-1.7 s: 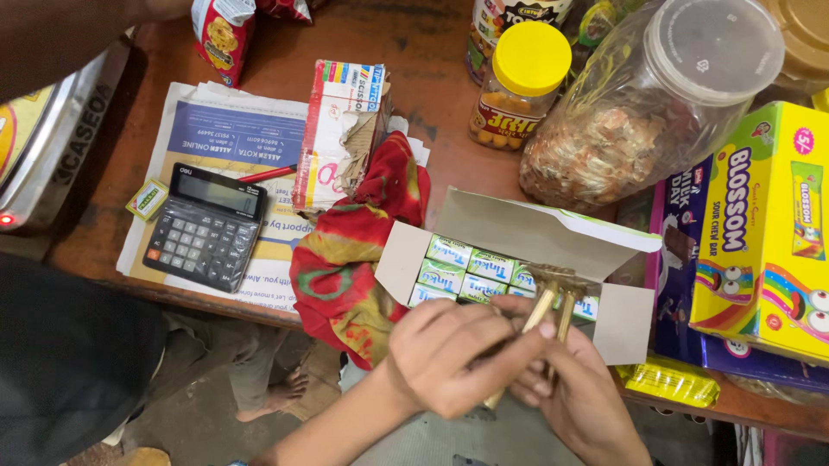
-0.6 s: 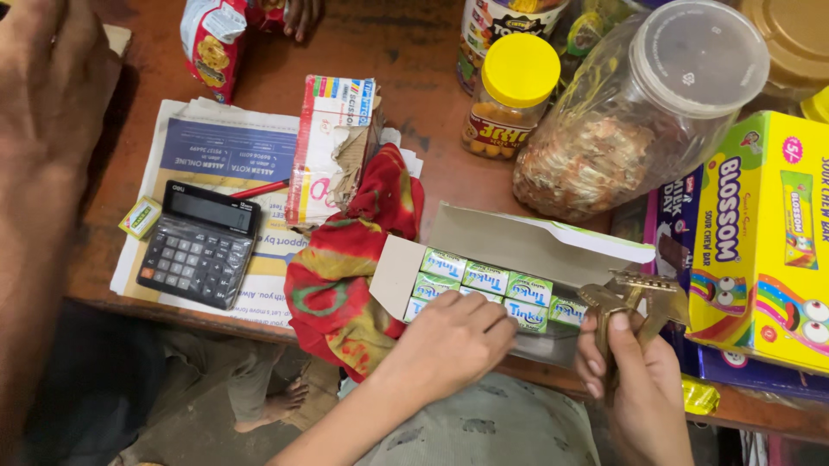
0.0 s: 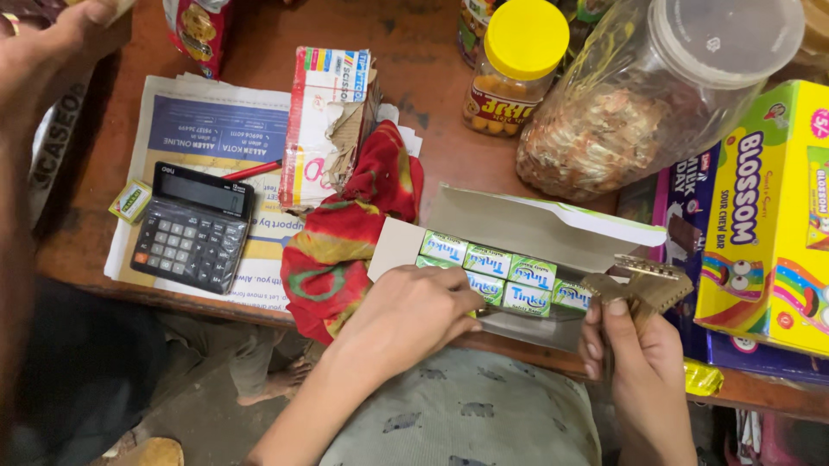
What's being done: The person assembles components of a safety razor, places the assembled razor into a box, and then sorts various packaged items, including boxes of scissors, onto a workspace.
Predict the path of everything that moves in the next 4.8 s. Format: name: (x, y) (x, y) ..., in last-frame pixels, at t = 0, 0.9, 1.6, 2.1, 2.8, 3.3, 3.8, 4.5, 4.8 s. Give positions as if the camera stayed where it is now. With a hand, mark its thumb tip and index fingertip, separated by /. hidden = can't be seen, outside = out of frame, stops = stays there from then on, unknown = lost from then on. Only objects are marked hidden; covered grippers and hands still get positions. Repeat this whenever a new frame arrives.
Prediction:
bunch of brass safety razors: (637, 293) (604, 298) (602, 288) (604, 286) (609, 288) (611, 285) (612, 287) (626, 283) (608, 284)
green-handled safety razor: hidden (462, 292) (521, 281) (546, 305) (555, 312) (556, 310) (558, 310) (563, 318) (552, 328)
red and yellow cloth: (347, 246) (347, 246) (347, 246) (347, 246) (347, 246) (347, 246) (347, 246) (347, 246) (358, 261)
left hand: (474, 331)/(464, 314) (437, 288)/(439, 272) (456, 288)/(456, 290) (508, 345)/(512, 324) (523, 357)/(528, 329) (526, 355)/(529, 333) (524, 354)/(530, 331) (407, 256)/(405, 240) (357, 262)/(344, 204)
right hand: (614, 300)/(591, 318) (579, 304)/(561, 273) (576, 297)/(557, 266) (578, 297)/(563, 262) (590, 295)/(556, 289) (592, 293)/(556, 289) (590, 295)/(557, 288) (595, 290)/(572, 290) (575, 299)/(561, 265)

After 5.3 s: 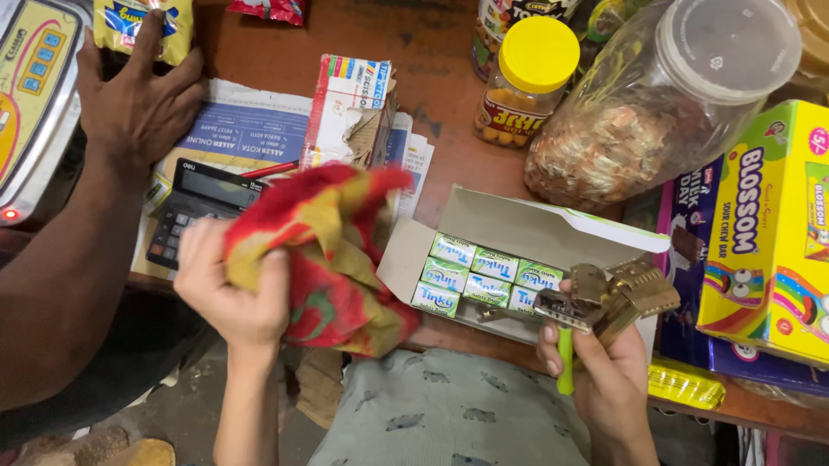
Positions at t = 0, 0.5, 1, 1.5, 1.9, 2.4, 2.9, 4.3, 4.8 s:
bunch of brass safety razors: (624, 298) (611, 291) (620, 321) (630, 305) (634, 286) (578, 291) (542, 329) (482, 359) (651, 310)
green-handled safety razor: (565, 340) (564, 329) (563, 318) (553, 334) (581, 302) hidden hidden (482, 390) (618, 358)
red and yellow cloth: (324, 256) (471, 285) (452, 281) (438, 287) (468, 322) (438, 282) (448, 282) (399, 257) (365, 261)
left hand: (288, 243)/(264, 224) (88, 44)/(160, 24) (88, 48)/(159, 34) (80, 47)/(150, 33) (296, 247)/(268, 173) (500, 365)/(501, 313) (502, 339)/(503, 283) (422, 269)/(395, 243) (373, 239)/(334, 207)
right hand: (583, 328)/(567, 290) (556, 339)/(561, 291) (561, 341)/(565, 316) (586, 323)/(586, 305) (595, 303)/(600, 284) (548, 320)/(540, 297) (515, 341)/(518, 334) (500, 384)/(501, 354) (626, 331)/(609, 326)

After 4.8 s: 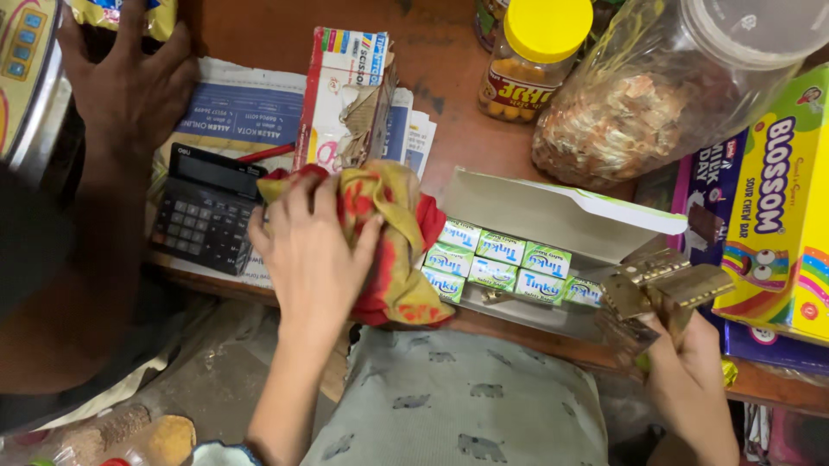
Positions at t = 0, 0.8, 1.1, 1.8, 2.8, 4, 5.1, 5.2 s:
bunch of brass safety razors: (667, 290) (626, 277) (612, 282) (590, 296) (616, 346) outside outside outside
green-handled safety razor: (631, 339) (576, 323) (544, 315) (526, 302) (499, 297) (481, 308) stops
red and yellow cloth: (369, 243) (353, 234) stops
yellow biscuit packet: (727, 371) (727, 371) (727, 371) (727, 371) (727, 371) outside outside outside
left hand: (376, 220)/(335, 186) (602, 352)/(582, 259) (565, 315)/(558, 267) (544, 329)/(556, 253) (508, 304)/(514, 241) (498, 306)/(473, 272) (495, 299)/(462, 278) (496, 299)/(463, 281)
right hand: (640, 312)/(622, 307) (595, 311)/(582, 283) (574, 310)/(556, 287) (553, 317)/(552, 288) (582, 341)/(584, 327) (683, 415)/(736, 381) outside/(670, 407) outside/(689, 411)

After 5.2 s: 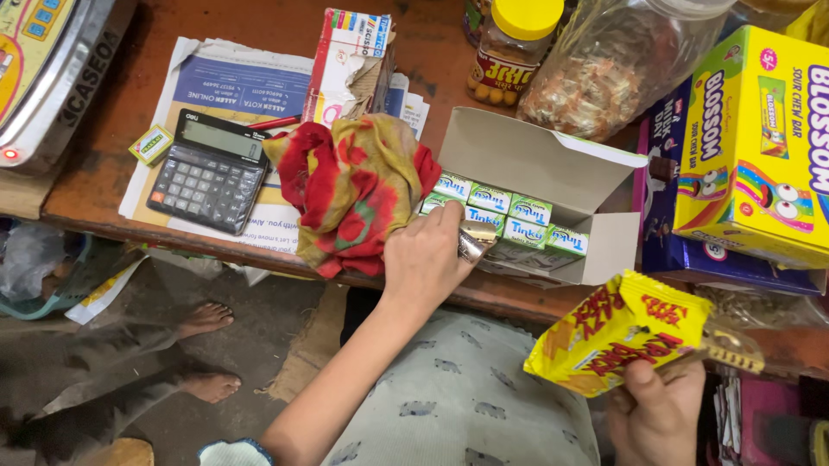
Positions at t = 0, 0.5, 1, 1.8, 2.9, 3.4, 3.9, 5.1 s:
bunch of brass safety razors: (728, 349) (699, 362) (688, 315) (618, 303) (522, 224) (536, 227) (532, 229) (522, 237)
green-handled safety razor: (469, 247) (469, 247) (466, 246) (468, 243) (479, 233) (495, 237) (488, 237) (492, 254)
yellow biscuit packet: (618, 334) (625, 325) (663, 301) (687, 297) stops
left hand: (482, 240)/(454, 219) (491, 247)/(457, 222) (499, 252)/(457, 220) (479, 262)/(459, 223) (466, 246)/(479, 219) (481, 245)/(491, 232) (483, 247)/(489, 225) (481, 267)/(486, 236)
right hand: (639, 366)/(644, 323) (612, 362)/(636, 325) (653, 318)/(707, 316) (591, 306)/(603, 287) (498, 239)/(513, 232) (511, 237)/(515, 224) (512, 235)/(517, 233) (499, 260)/(526, 269)

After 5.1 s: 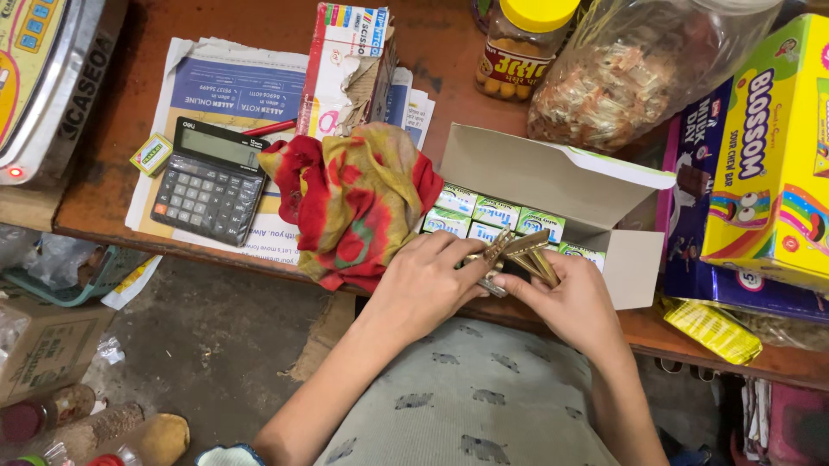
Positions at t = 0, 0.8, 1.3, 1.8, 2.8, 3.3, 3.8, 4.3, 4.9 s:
bunch of brass safety razors: (526, 255) (523, 255) (538, 248) (540, 257) (539, 249) (541, 256) (542, 259) (532, 260) (542, 260)
green-handled safety razor: (490, 280) (495, 282) (482, 265) (478, 262) (472, 257) (474, 266) (473, 256) (470, 256) (477, 254)
left hand: (478, 293)/(482, 261) (481, 294)/(483, 266) (473, 276)/(470, 252) (466, 272)/(465, 248) (465, 271)/(460, 237) (463, 281)/(464, 249) (470, 271)/(469, 240) (462, 267)/(466, 240) (473, 278)/(473, 238)
right hand: (501, 281)/(531, 288) (513, 283)/(526, 258) (515, 274)/(538, 266) (517, 281)/(535, 271) (514, 265)/(524, 259) (515, 278)/(532, 261) (509, 282)/(526, 277) (502, 284)/(519, 264) (513, 281)/(542, 281)

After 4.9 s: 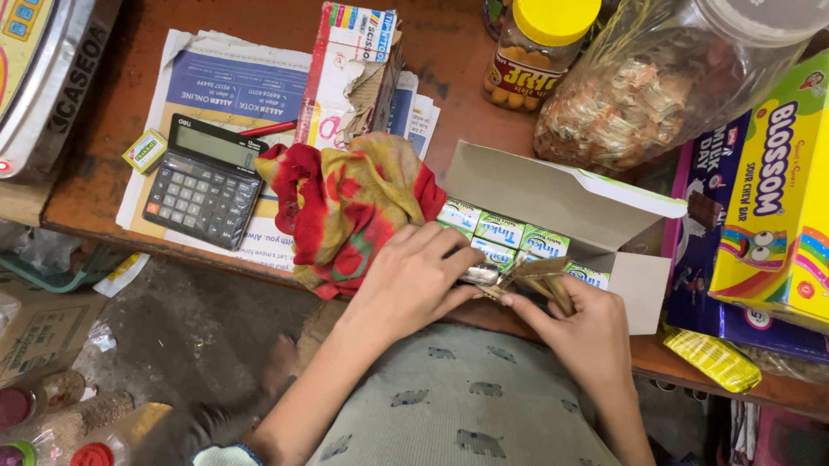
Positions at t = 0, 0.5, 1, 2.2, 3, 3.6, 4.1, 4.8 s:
bunch of brass safety razors: (544, 278) (569, 266) (567, 281) (539, 289) stops
left hand: (473, 298)/(476, 257) (498, 305)/(502, 245) (505, 308)/(504, 280) (507, 304)/(505, 271) (508, 299)/(512, 270) (477, 304)/(491, 263) (480, 301)/(483, 271) (491, 305)/(505, 275)
right hand: (513, 299)/(542, 299) (565, 286)/(555, 265) (570, 287)/(574, 268) (546, 302)/(549, 287) (527, 303)/(529, 292) (529, 301)/(551, 295) (528, 295)/(551, 289) (525, 303)/(548, 292)

